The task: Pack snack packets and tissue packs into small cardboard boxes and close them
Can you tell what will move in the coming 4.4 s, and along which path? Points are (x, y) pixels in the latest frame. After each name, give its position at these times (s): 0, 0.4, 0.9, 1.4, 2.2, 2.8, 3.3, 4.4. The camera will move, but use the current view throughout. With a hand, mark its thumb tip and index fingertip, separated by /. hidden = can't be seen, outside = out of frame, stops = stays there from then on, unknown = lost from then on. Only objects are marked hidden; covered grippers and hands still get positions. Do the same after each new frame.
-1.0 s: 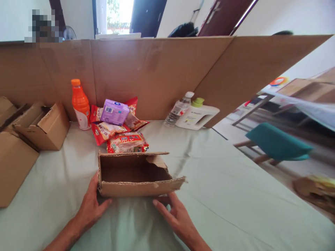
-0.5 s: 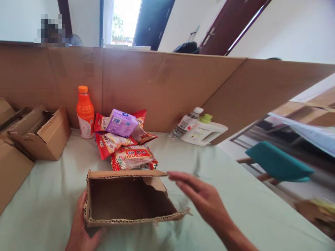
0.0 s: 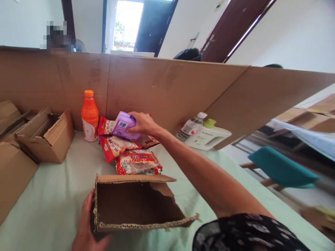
small cardboard box: (137, 204) (127, 214) outside (126, 236) (137, 250) (153, 243) (160, 231) outside
purple tissue pack: (126, 126) (169, 188) (166, 242) (135, 214) (124, 221) (142, 228) hidden hidden
left hand: (108, 225)/(92, 192) (108, 236)/(90, 174) outside/(91, 181) outside/(93, 189) outside/(91, 188) outside/(104, 227) (103, 231)/(113, 211) (124, 236)/(158, 224)
right hand: (128, 130)/(126, 113) (181, 216)/(174, 167) outside/(154, 198) (150, 228)/(137, 207) (135, 219)/(127, 207) (146, 178)/(132, 169) (179, 234)/(157, 197) outside/(210, 228)

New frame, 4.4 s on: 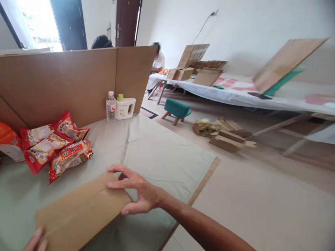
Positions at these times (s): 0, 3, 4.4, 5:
small cardboard box: (84, 213) (149, 125) stops
small cardboard box: hidden (74, 210) (57, 218) (69, 208)
red snack packet: (46, 150) (46, 150) (51, 217) (59, 215)
left hand: (57, 243)/(67, 214) outside/(36, 241) outside outside
right hand: (124, 223)/(107, 189) (88, 171)/(84, 171) (61, 189)/(63, 193) (71, 191)/(71, 195)

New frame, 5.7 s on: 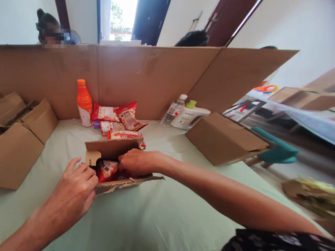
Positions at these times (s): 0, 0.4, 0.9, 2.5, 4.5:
small cardboard box: (118, 167) (118, 168) (115, 163) (175, 188) hidden
red snack packet: (108, 171) (109, 169) (114, 164) hidden hidden
small cardboard box: (41, 121) (41, 121) (41, 121) hidden (24, 155)
left hand: (90, 183)/(94, 187) (85, 182)/(86, 167) (92, 177)/(91, 158) (125, 193)/(142, 184) (29, 170)/(36, 167)
right hand: (131, 172)/(126, 175) (115, 163)/(101, 160) (143, 179)/(134, 158) (200, 218)/(190, 185) (148, 172)/(145, 161)

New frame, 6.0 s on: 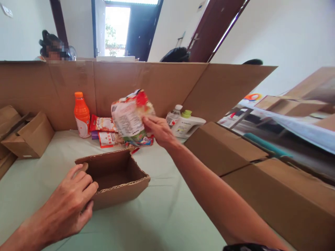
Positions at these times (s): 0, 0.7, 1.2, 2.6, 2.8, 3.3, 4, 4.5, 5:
small cardboard box: (113, 178) (105, 200) (113, 205) (114, 188) (114, 185) (117, 184) (115, 184) (111, 181) (207, 207)
red and clear snack bag: (133, 119) (113, 173) (116, 180) (101, 180) (113, 181) (113, 181) hidden hidden hidden
left hand: (91, 197)/(96, 196) (84, 202)/(83, 206) (79, 202)/(83, 205) (86, 195)/(88, 195) (85, 195)/(91, 184) (88, 192)/(87, 170) (86, 193)/(92, 174) (75, 201)/(87, 187) (142, 201)/(163, 196)
right hand: (143, 116)/(140, 127) (118, 162)/(138, 168) (113, 164)/(123, 172) (113, 185)/(101, 191) (133, 166)/(119, 168) (147, 195)/(139, 173) (144, 212)/(134, 175) (138, 196)/(128, 176) outside/(236, 220)

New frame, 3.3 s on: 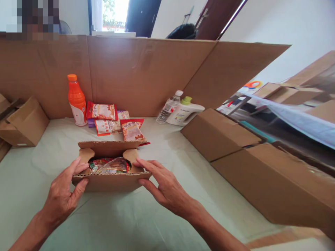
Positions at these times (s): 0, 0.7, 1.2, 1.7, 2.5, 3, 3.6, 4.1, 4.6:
small cardboard box: (111, 169) (110, 169) (106, 167) (190, 187) (210, 131) (196, 137) stops
small cardboard box: (25, 123) (25, 123) (25, 123) (25, 123) (25, 123) (25, 123) (65, 150) (119, 192) (126, 194)
pink snack packet: hidden hidden hidden hidden hidden hidden (66, 149) (115, 195) (114, 191)
left hand: (83, 178)/(81, 157) (81, 179)/(87, 161) (70, 187)/(82, 173) (135, 184)/(156, 179) (195, 129)/(196, 121) (102, 153)/(106, 139) (49, 160)/(53, 159) (90, 223)/(111, 207) (81, 202)/(87, 206)
right hand: (141, 178)/(134, 159) (138, 193)/(129, 160) (132, 179)/(123, 162) (225, 222)/(221, 197) (209, 141)/(217, 134) unknown

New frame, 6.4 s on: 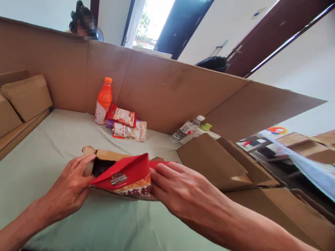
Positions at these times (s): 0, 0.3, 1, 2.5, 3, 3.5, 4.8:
small cardboard box: (113, 171) (110, 169) (123, 165) (130, 160) (124, 161) (123, 161) (253, 201)
red snack packet: (131, 178) (126, 157) (114, 166) (121, 155) hidden hidden hidden
left hand: (85, 182)/(99, 180) (91, 180)/(96, 183) (90, 178)/(98, 182) (98, 166)/(99, 149) (94, 171)/(107, 158) (88, 174)/(103, 162) (131, 169)/(137, 162)
right hand: (154, 182)/(153, 190) (146, 163)/(144, 168) (131, 166)/(120, 164) (157, 166)/(148, 151) (146, 186)/(140, 160) (143, 180)/(134, 161) unknown

